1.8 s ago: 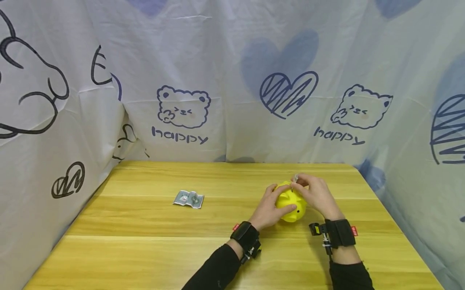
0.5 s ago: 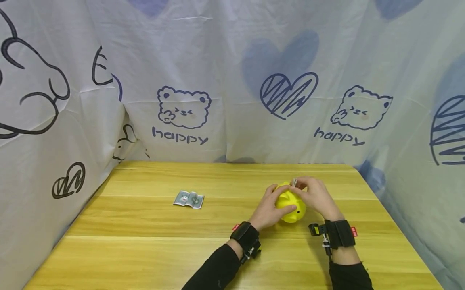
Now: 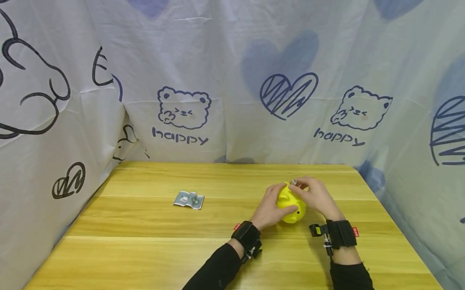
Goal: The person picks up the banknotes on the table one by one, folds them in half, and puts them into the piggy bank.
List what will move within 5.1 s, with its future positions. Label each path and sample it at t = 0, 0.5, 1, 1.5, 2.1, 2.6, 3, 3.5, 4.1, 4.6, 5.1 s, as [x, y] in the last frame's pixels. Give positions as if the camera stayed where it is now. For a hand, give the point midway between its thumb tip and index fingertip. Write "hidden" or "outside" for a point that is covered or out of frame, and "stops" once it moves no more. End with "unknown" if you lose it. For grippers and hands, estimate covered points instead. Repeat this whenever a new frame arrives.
left hand: [287, 191] [289, 190] [288, 189] [288, 190] [288, 190] [288, 190] [287, 190] [281, 190] [276, 194] [263, 196] [247, 198]
right hand: [286, 184] [287, 178] [286, 181] [285, 186] [287, 185] [288, 187] [290, 181] [287, 181] [282, 183] [275, 184] [265, 188]

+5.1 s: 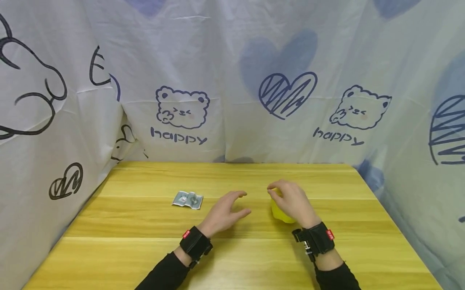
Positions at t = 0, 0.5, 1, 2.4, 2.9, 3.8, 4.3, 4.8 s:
left hand: [246, 198] [241, 201] [236, 201] [202, 201] [190, 195] [189, 195] [190, 197] [197, 196]
right hand: [264, 188] [250, 197] [247, 201] [245, 206] [244, 206] [242, 209] [240, 212] [240, 211]

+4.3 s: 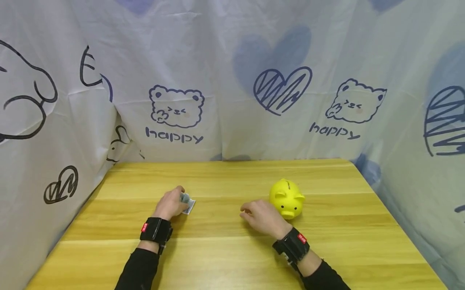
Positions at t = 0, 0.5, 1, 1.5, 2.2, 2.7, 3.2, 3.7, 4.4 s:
gray-green banknote: [186, 202] [190, 202] [204, 200] [223, 200] [232, 204] [231, 201] [233, 201] [235, 200] [236, 204]
left hand: [187, 196] [195, 196] [208, 193] [227, 197] [234, 199] [231, 201] [231, 192] [233, 195] [233, 201]
right hand: [238, 209] [238, 209] [238, 207] [238, 201] [239, 200] [236, 196] stops

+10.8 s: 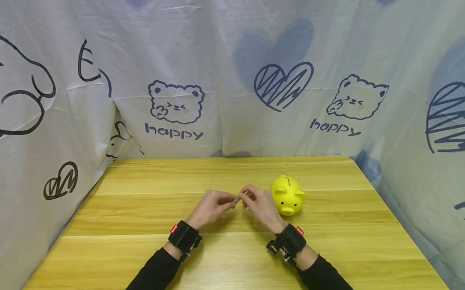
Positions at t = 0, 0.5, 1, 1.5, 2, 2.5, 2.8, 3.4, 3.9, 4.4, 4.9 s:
gray-green banknote: [237, 200] [237, 200] [237, 199] [238, 198] [238, 199] [238, 197] [238, 194] [238, 194] [242, 191] [250, 186] [259, 182]
left hand: [235, 200] [235, 198] [234, 199] [234, 199] [235, 201] [234, 201] [234, 199] [235, 199] [238, 195] [244, 192] [251, 187]
right hand: [237, 193] [236, 193] [237, 193] [237, 192] [237, 192] [236, 192] [236, 190] [235, 191] [237, 190] [245, 185] [254, 183]

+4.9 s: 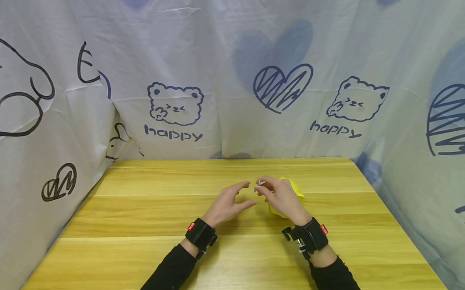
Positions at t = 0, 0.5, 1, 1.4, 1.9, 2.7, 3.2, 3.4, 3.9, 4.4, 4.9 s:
gray-green banknote: [258, 184] [270, 181] [287, 180] [294, 179] [293, 177] [292, 176] [291, 177] [291, 177] [292, 177] [291, 179] [289, 181]
left hand: [250, 189] [258, 188] [266, 186] [272, 188] [279, 187] [286, 189] stops
right hand: [253, 185] [264, 182] [279, 181] [286, 180] [287, 178] [285, 177] [284, 178] [284, 177] [284, 176] [282, 179] [282, 181]

